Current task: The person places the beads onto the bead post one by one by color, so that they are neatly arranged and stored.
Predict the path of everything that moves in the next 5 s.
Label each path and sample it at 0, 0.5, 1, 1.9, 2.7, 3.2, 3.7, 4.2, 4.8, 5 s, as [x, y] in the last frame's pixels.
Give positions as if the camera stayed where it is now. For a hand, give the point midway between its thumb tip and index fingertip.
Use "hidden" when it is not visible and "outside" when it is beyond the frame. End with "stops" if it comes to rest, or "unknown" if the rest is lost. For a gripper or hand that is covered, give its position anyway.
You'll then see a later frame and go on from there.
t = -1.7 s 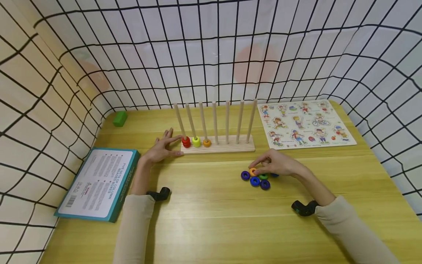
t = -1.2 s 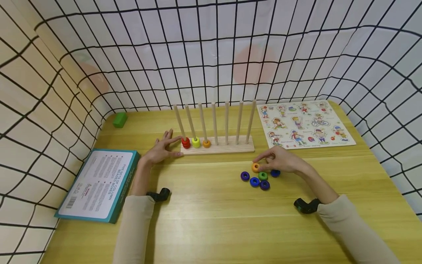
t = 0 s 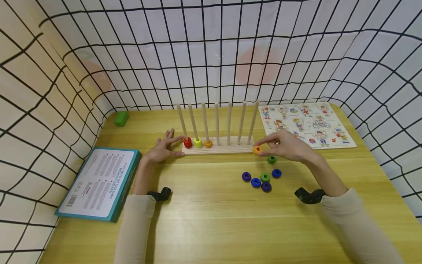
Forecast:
orange bead: [257, 150] [233, 111] [206, 99] [204, 104] [208, 141] stops
blue bead: [276, 174] [276, 174] [276, 174] [276, 174] [276, 174] [276, 174] [277, 173] [273, 172] [271, 155] [267, 136]
right hand: [259, 151] [235, 113] [207, 102] [203, 105] [229, 109] [272, 152] [277, 170] [274, 172] [273, 155] [270, 136]

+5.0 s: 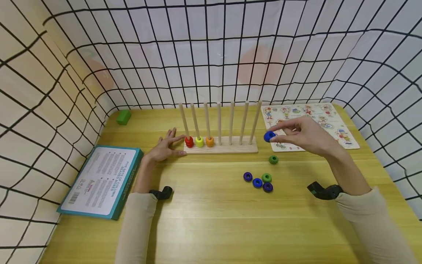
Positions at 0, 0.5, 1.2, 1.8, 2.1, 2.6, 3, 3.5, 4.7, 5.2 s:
blue bead: [269, 136] [234, 101] [218, 101] [219, 104] [220, 143] stops
blue bead: [257, 183] [257, 183] [257, 183] [257, 183] [257, 183] [257, 183] [257, 183] [255, 184] [253, 133] [234, 100]
right hand: [273, 137] [237, 102] [221, 101] [220, 104] [225, 102] [253, 142] [261, 179] [258, 183] [255, 135] [238, 100]

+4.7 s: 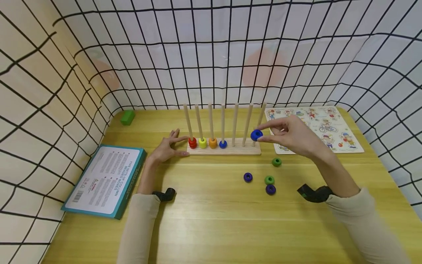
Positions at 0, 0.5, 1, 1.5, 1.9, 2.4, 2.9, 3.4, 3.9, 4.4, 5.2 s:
blue bead: [256, 135] [238, 102] [224, 102] [222, 105] [223, 105] [223, 141] stops
purple bead: [248, 177] [248, 177] [248, 177] [248, 177] [248, 177] [248, 177] [248, 177] [248, 177] [248, 177] [248, 177] [252, 161]
right hand: [259, 136] [242, 101] [227, 102] [223, 105] [225, 105] [236, 109] [260, 160] [253, 174] [247, 177] [249, 178] [252, 163]

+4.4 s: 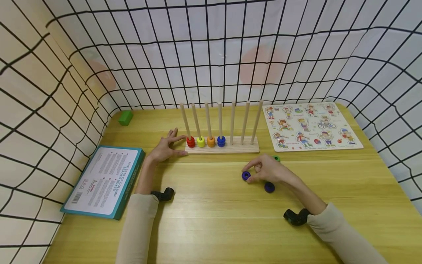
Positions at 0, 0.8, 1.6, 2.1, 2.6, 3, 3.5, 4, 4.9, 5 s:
purple bead: [246, 175] [249, 160] [239, 102] [233, 100] [233, 103] [233, 109] [232, 143] stops
right hand: [248, 177] [251, 161] [241, 102] [235, 100] [235, 105] [236, 104] [248, 107] [274, 162] [270, 189] [269, 188]

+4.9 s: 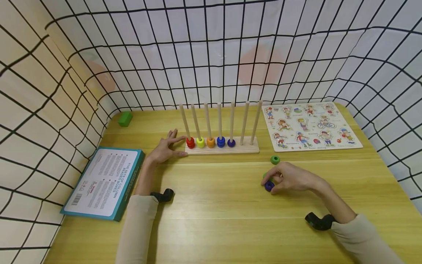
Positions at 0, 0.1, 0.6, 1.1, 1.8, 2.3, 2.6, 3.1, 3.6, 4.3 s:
purple bead: [269, 186] [268, 184] [268, 184] [263, 162] [243, 104] [234, 100] [232, 103] [232, 111] [231, 140] [231, 140]
right hand: [269, 189] [269, 188] [269, 185] [264, 163] [245, 106] [236, 101] [232, 104] [234, 105] [253, 110] [278, 161]

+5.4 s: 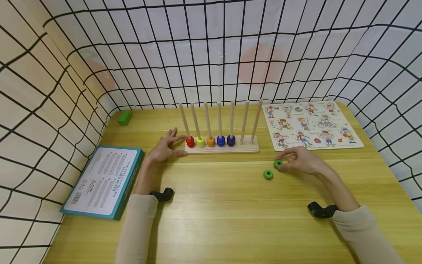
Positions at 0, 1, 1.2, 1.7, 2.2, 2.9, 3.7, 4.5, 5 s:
green bead: [278, 164] [281, 113] [269, 99] [248, 100] [241, 142] stops
green bead: [268, 175] [268, 175] [268, 175] [268, 175] [268, 175] [268, 175] [268, 175] [265, 172] [265, 164]
right hand: [279, 164] [285, 114] [273, 101] [251, 100] [249, 103] [264, 151] [270, 177] [267, 172] [267, 164]

